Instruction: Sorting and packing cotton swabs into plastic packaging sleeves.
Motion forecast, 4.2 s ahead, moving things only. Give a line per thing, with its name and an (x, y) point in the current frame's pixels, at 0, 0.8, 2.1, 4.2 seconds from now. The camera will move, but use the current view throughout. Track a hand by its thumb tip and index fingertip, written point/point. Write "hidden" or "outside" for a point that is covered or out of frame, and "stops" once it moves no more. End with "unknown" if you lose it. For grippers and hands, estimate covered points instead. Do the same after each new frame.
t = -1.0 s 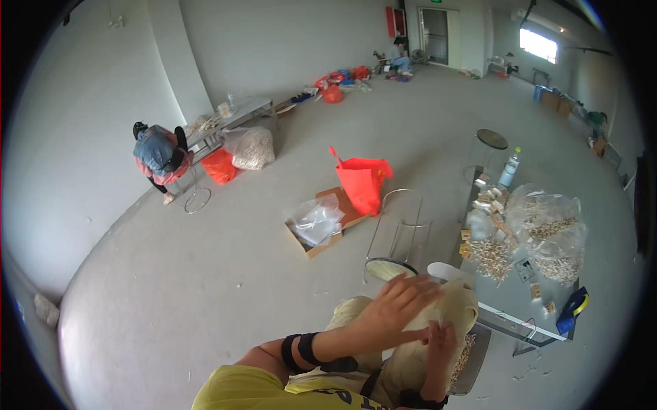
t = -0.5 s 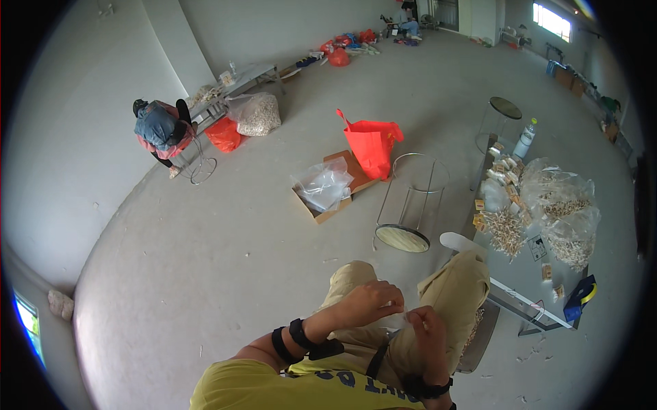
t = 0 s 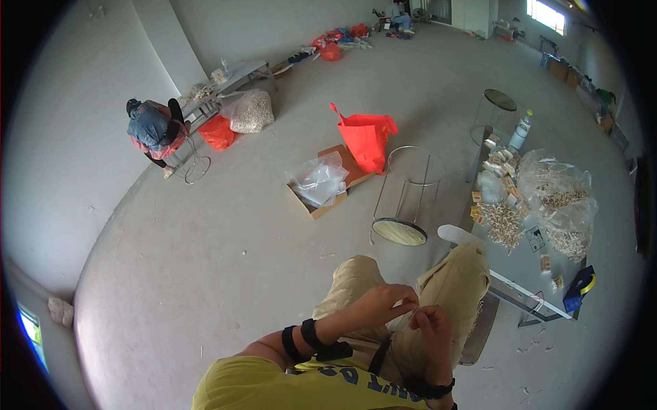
left hand: (413, 309)/(412, 305) (417, 315)/(422, 305) (418, 319)/(427, 301) (408, 321)/(410, 308)

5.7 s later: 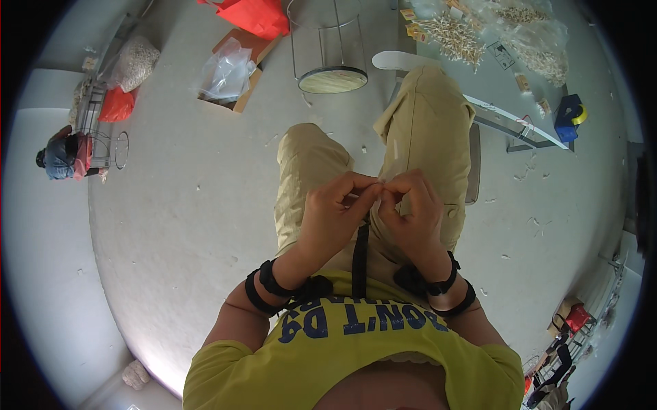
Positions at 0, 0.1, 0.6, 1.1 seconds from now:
small clear plastic sleeve: (384, 184) (383, 187) (360, 166) (375, 184)
left hand: (377, 190)/(376, 183) (375, 189)/(373, 182) (371, 189)/(361, 187) (381, 209)/(392, 150)
right hand: (383, 192)/(391, 191) (384, 191)/(392, 191) (371, 194)/(382, 176) (383, 187)/(392, 181)

